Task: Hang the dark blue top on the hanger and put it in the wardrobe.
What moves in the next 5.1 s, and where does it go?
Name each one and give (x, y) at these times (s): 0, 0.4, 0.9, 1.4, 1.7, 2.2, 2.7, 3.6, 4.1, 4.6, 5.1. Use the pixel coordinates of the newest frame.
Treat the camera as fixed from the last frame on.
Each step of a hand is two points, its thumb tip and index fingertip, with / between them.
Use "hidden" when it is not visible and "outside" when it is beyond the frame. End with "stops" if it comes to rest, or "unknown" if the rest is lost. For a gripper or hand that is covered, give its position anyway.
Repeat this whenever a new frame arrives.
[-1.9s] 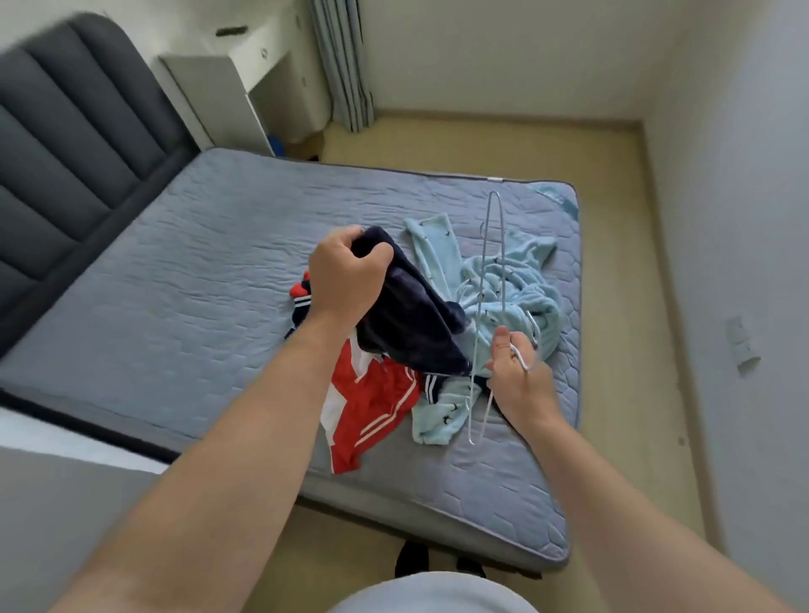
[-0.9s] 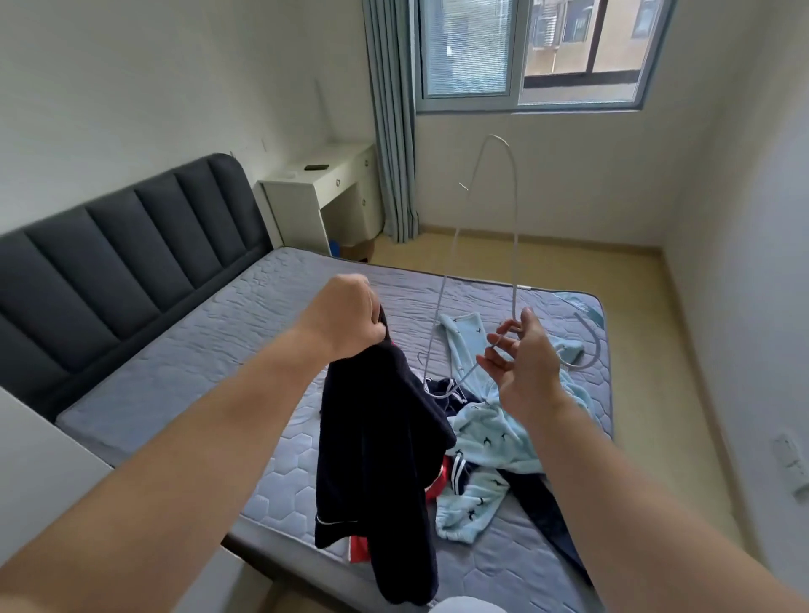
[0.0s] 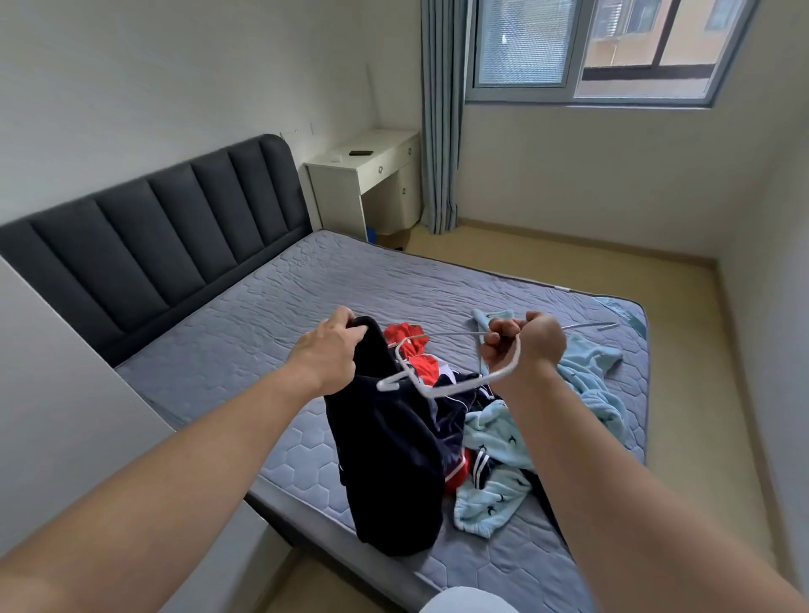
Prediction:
dark blue velvet top: (392, 449) (383, 427) (375, 428) (381, 429) (375, 420) (370, 415) (385, 435) (416, 428) (427, 441) (378, 462) (381, 396)
white wire hanger: (461, 356) (483, 310) (431, 329) (423, 314) (435, 304) (411, 321) (420, 342) (394, 335) (418, 316) (406, 323) (414, 296)
left hand: (341, 358)/(361, 336) (348, 334)/(375, 316) (340, 312)/(374, 307) (284, 286)/(316, 265) (265, 301)/(302, 282) (250, 312)/(289, 295) (229, 304)/(270, 298) (340, 330)/(371, 315) (334, 314)/(315, 291) (400, 328)/(403, 339) (328, 317)/(323, 327)
right hand: (517, 326)/(518, 324) (500, 340)/(495, 330) (490, 317)/(460, 320) (478, 285)/(471, 336) (484, 275)/(473, 325) (443, 292)/(452, 330) (426, 324)/(444, 355) (375, 296)/(398, 313) (406, 278)/(416, 311) (408, 268)/(398, 281) (395, 238)/(388, 254)

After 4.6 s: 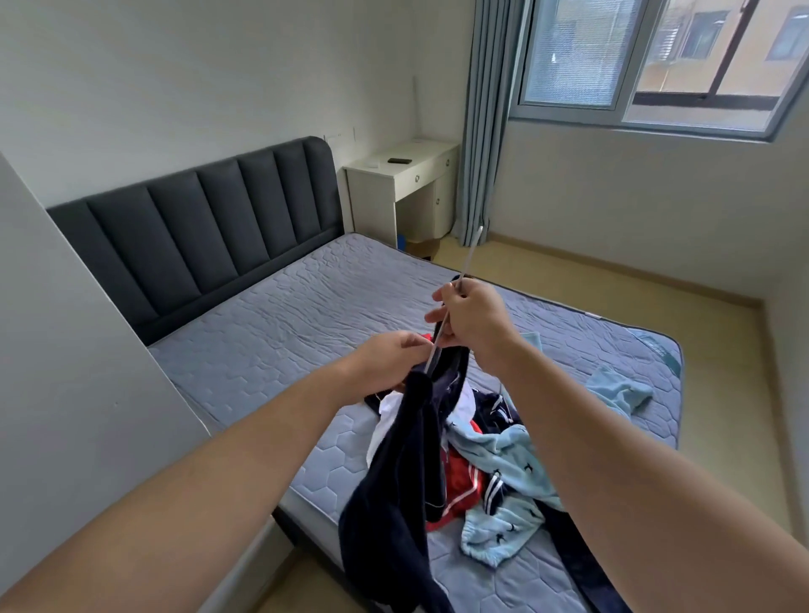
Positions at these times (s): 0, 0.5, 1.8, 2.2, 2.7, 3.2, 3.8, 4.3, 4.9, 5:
dark blue velvet top: (398, 480) (409, 413) hidden hidden hidden hidden hidden hidden hidden hidden
white wire hanger: (440, 341) (451, 315) hidden hidden hidden hidden hidden hidden hidden hidden
left hand: (434, 347)/(435, 357) (362, 328)/(357, 337) unknown
right hand: (447, 286)/(436, 298) (439, 255)/(430, 271) outside unknown

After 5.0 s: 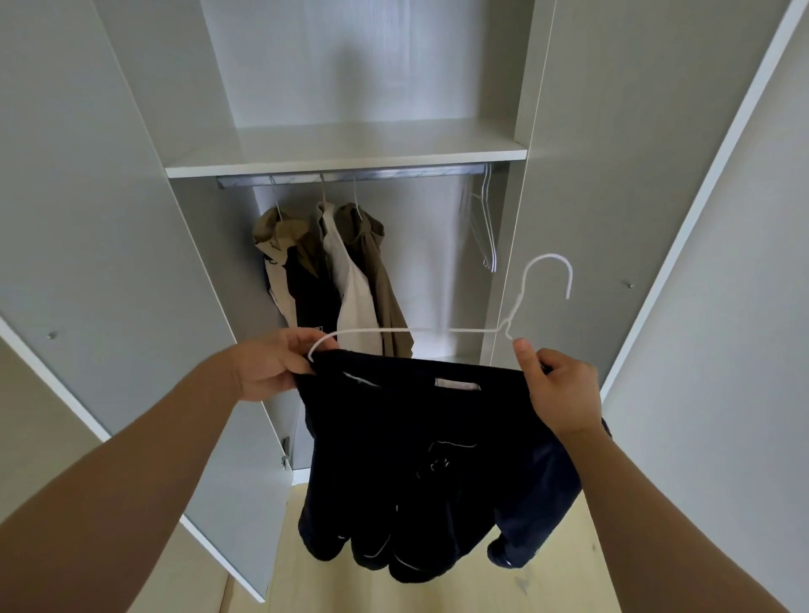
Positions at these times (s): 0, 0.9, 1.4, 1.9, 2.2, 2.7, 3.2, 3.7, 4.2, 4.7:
dark blue velvet top: (432, 455) (446, 481) (429, 481) (411, 460) (415, 482) (412, 498) (390, 494) stops
white wire hanger: (480, 350) (429, 324) (393, 331) (382, 341) (376, 347) (364, 360) (369, 367) (429, 318) (443, 308) (384, 345)
left hand: (309, 382)/(335, 356) (454, 364)/(449, 392) (416, 329)/(435, 353) (365, 311)/(358, 339) (362, 315)/(352, 346) (343, 327)/(333, 356) (349, 333)/(338, 365) (306, 411)/(305, 411) (296, 432)/(324, 417) (292, 404)/(324, 376)
right hand: (518, 341)/(551, 389) (451, 352)/(436, 363) (446, 398)/(406, 382) (499, 386)/(477, 358) (454, 344)/(455, 373) (426, 357)/(423, 392) (417, 379)/(414, 397) (449, 352)/(441, 362) (448, 350)/(439, 358) (414, 382)/(412, 394)

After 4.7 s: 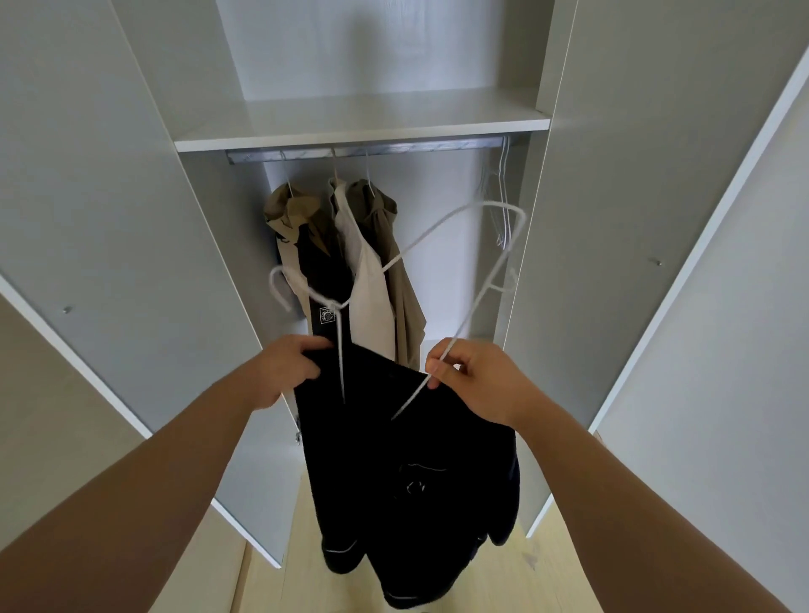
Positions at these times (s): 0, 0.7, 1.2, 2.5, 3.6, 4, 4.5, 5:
dark blue velvet top: (404, 474) (397, 434) (388, 435) (395, 407) (407, 376) (414, 416) (438, 457) (463, 434)
white wire hanger: (398, 322) (347, 340) (363, 348) (421, 323) (419, 294) (445, 310) (472, 367) (452, 318)
left hand: (306, 381)/(337, 354) (304, 303)/(323, 319) (360, 307)/(372, 325) (410, 298)/(384, 322) (415, 275)/(368, 302) (438, 288)/(388, 313) (466, 349)/(410, 361) (442, 299)/(398, 330)
right hand: (429, 361)/(426, 373) (477, 385)/(468, 357) (449, 358)/(419, 349) (472, 329)/(472, 335) (551, 329)/(545, 332) (543, 354)/(576, 361) (635, 380)/(630, 377) (634, 345)/(594, 372)

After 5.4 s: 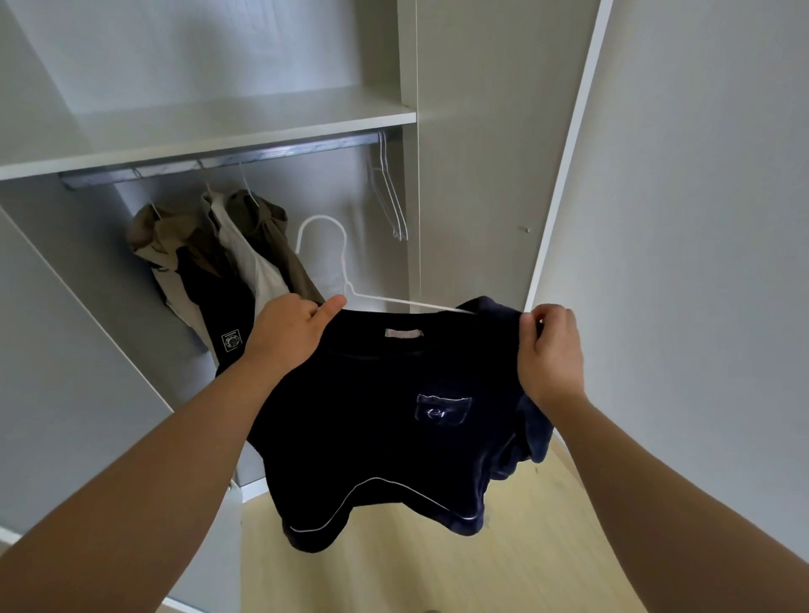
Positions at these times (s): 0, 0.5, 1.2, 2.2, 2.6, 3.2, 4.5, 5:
dark blue velvet top: (392, 417) (391, 409) (401, 423) (418, 427) (425, 414) (356, 318) (327, 328) (310, 300)
white wire hanger: (360, 313) (376, 309) (404, 306) (390, 307) (378, 267) (322, 204) (278, 197) (278, 190)
left hand: (340, 294)/(302, 338) (357, 287)/(322, 329) (303, 331)/(318, 320) (360, 287)/(348, 302) (385, 246)/(378, 253) (321, 184)/(326, 199) (273, 176)/(272, 188) (359, 199)/(356, 207)
right hand: (529, 313)/(527, 328) (475, 304)/(484, 312) (465, 300)/(467, 308) (439, 312)/(441, 323) (415, 283)/(414, 286) (350, 244)/(345, 243) (308, 231)/(301, 230) (366, 239)/(357, 240)

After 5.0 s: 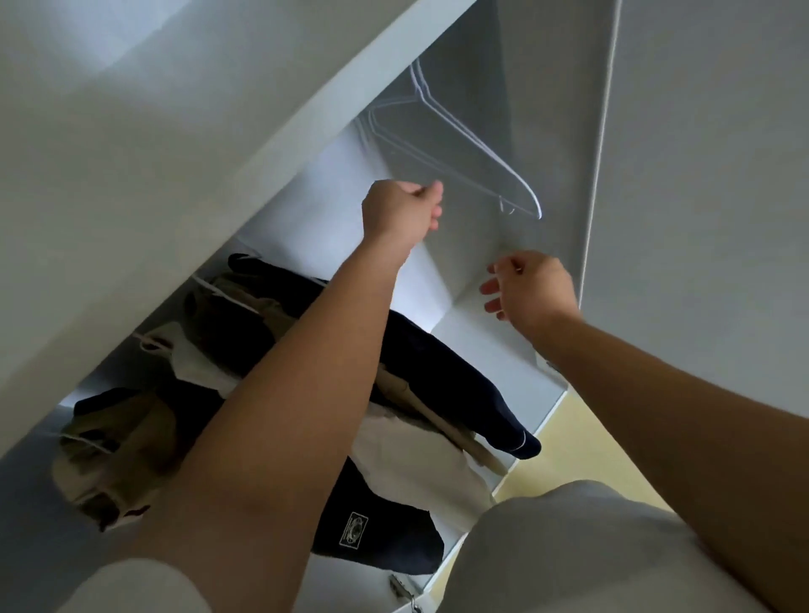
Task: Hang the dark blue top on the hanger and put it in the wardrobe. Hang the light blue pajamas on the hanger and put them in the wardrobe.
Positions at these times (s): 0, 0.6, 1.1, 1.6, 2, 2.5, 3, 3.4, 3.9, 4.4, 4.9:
white wire hanger: (453, 145) (443, 135) (429, 143) (460, 157) (624, 230) hidden hidden hidden hidden hidden hidden
left hand: (436, 187)/(439, 207) (485, 156)/(491, 173) (474, 140)/(483, 153) (532, 145)/(539, 163) (723, 200)/(720, 234) unknown
right hand: (505, 264)/(487, 275) (584, 245)/(563, 261) (584, 245)/(566, 259) (643, 268)/(633, 269) outside unknown

